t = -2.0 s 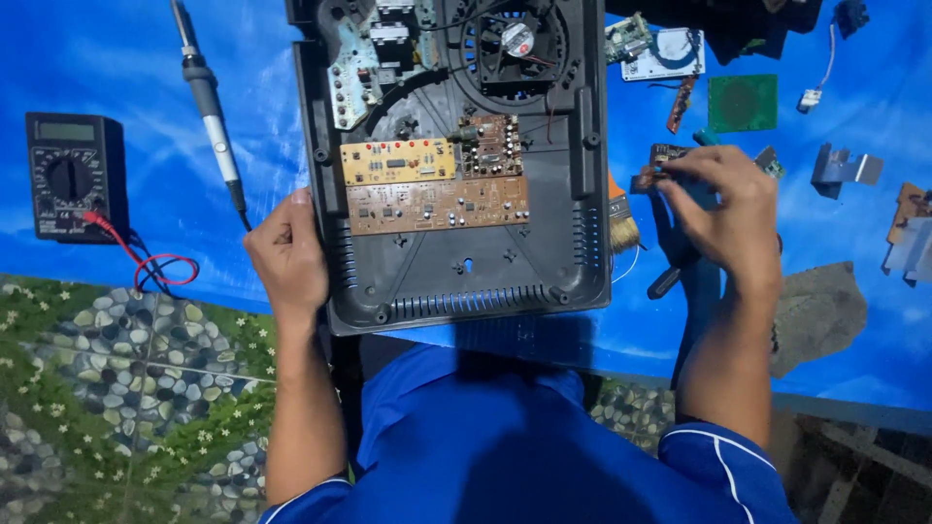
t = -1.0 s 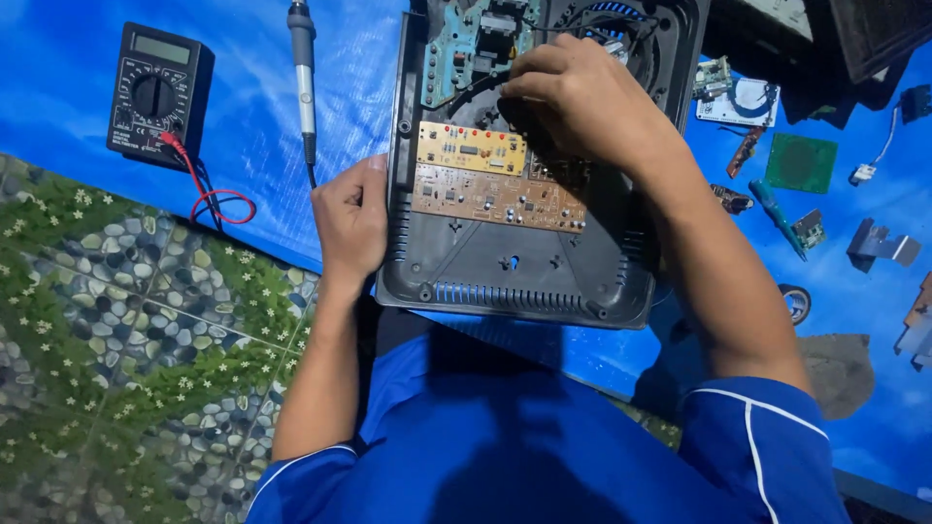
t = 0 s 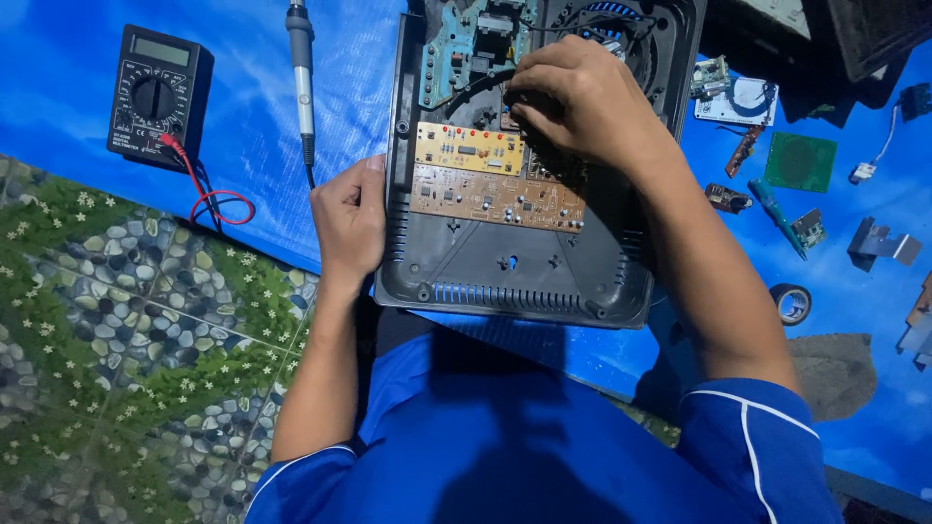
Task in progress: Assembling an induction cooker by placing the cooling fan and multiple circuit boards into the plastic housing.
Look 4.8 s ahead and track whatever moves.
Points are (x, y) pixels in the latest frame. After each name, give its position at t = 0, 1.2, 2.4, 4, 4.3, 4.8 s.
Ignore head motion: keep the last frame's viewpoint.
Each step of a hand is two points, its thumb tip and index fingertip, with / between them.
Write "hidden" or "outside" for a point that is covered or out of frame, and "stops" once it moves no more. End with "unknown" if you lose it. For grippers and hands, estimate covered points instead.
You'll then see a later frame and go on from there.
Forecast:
small brown circuit board: (511, 114) (514, 106) hidden (567, 9) stops
left hand: (375, 162)/(389, 181) (374, 162)/(383, 192) (377, 145)/(378, 213) (300, 49)/(318, 52) (327, 51)/(334, 50) (330, 57)/(340, 49)
right hand: (527, 106)/(520, 83) (544, 109)/(538, 85) (535, 96)/(530, 82) (852, 139)/(888, 107) outside outside

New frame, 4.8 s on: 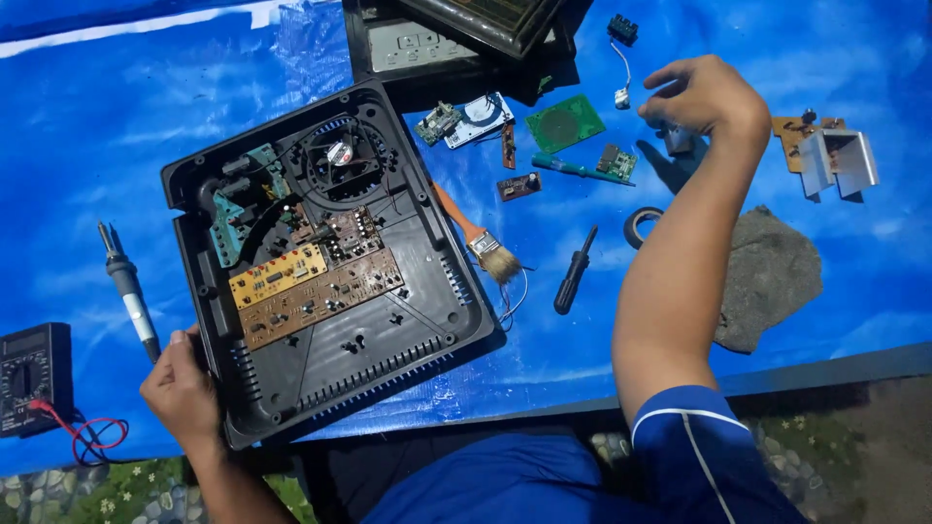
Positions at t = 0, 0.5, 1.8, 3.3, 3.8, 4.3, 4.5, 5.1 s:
blue and white microcontroller board: (479, 119) (479, 119) (479, 119) (479, 119) (479, 119) (469, 112) (486, 102) (496, 108)
small bent metal heat sink: (679, 140) (679, 140) (674, 133) hidden (662, 152) stops
left hand: (175, 336)/(190, 324) (174, 334)/(190, 322) (183, 322)/(200, 310) (193, 323)/(209, 311) stops
right hand: (646, 115)/(652, 83) (647, 124)/(652, 94) (665, 168)/(669, 141) (615, 143)/(613, 113) (536, 123)/(522, 92) (479, 110)/(477, 100) (495, 97)/(494, 94) (503, 104)/(493, 96)

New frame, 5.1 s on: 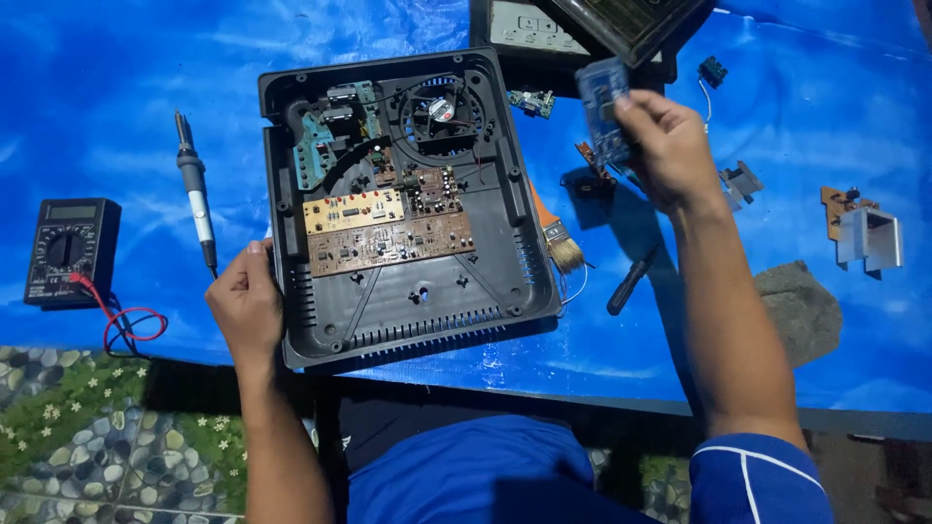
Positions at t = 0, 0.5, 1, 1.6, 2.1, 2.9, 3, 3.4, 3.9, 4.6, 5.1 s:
blue and white microcontroller board: (606, 111) (497, 199) (499, 223) (515, 217) (540, 207) (500, 231) (500, 231) (496, 255) (496, 257) (493, 244) (500, 256)
left hand: (255, 248)/(268, 241) (254, 250)/(284, 250) (256, 252)/(288, 253) (257, 257)/(287, 251) (260, 257)/(280, 249) (254, 260)/(288, 257) (254, 261)/(288, 257) (254, 264)/(286, 260) (255, 265)/(286, 258) (258, 268)/(290, 261) (258, 268)/(292, 265)
right hand: (616, 108)/(603, 99) (494, 223)/(498, 165) (500, 258)/(500, 203) (505, 244)/(510, 203) (562, 193)/(557, 165) (498, 197)/(487, 185) (496, 196)/(486, 185) (496, 207)/(483, 195) (505, 301)/(484, 222) (503, 281)/(485, 208) (514, 293)/(493, 221)

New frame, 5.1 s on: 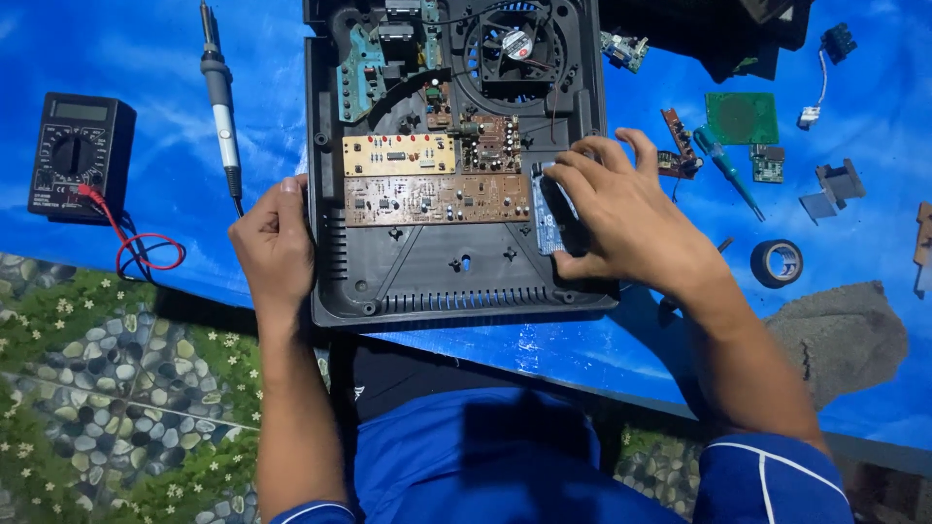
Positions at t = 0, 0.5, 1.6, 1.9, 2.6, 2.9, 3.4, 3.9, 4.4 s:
blue and white microcontroller board: (552, 213) (552, 226) (554, 224) (556, 234) (557, 247) (555, 246) stops
left hand: (281, 185)/(319, 187) (280, 185)/(319, 189) (289, 188)/(305, 179) (288, 186)/(304, 179) (290, 190)/(304, 179) (290, 190)/(305, 180) (289, 192)/(303, 181) (289, 191)/(304, 181) (282, 188)/(295, 180)
right hand: (558, 256)/(551, 172) (561, 272)/(553, 189) (562, 272)/(563, 197) (565, 280)/(562, 200) (573, 284)/(565, 200) (576, 283)/(561, 201) (567, 283)/(558, 218) (584, 257)/(578, 196) (717, 166)/(735, 117)

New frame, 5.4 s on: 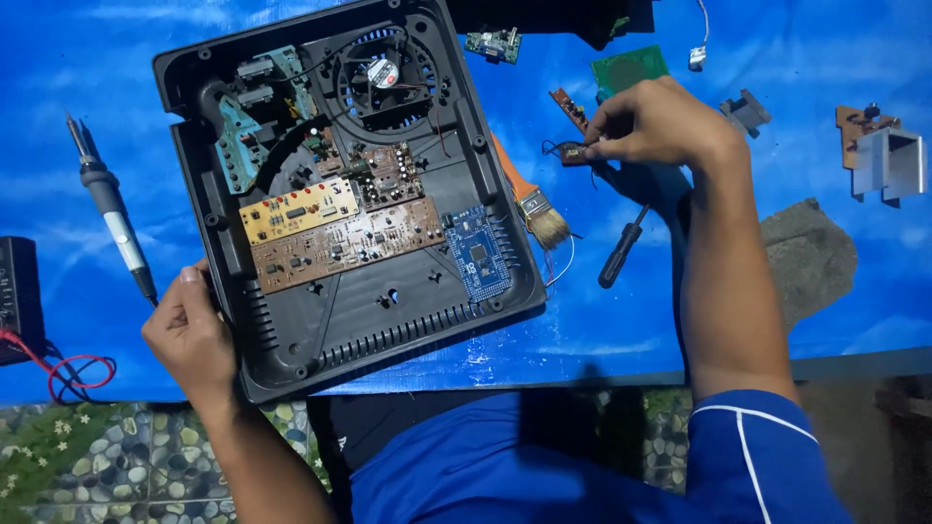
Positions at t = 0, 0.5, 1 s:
small green board with metal connectors: (494, 45) (494, 45) (506, 61)
right hand: (594, 153)/(596, 133) (514, 73)/(511, 9) (517, 90)/(518, 64)

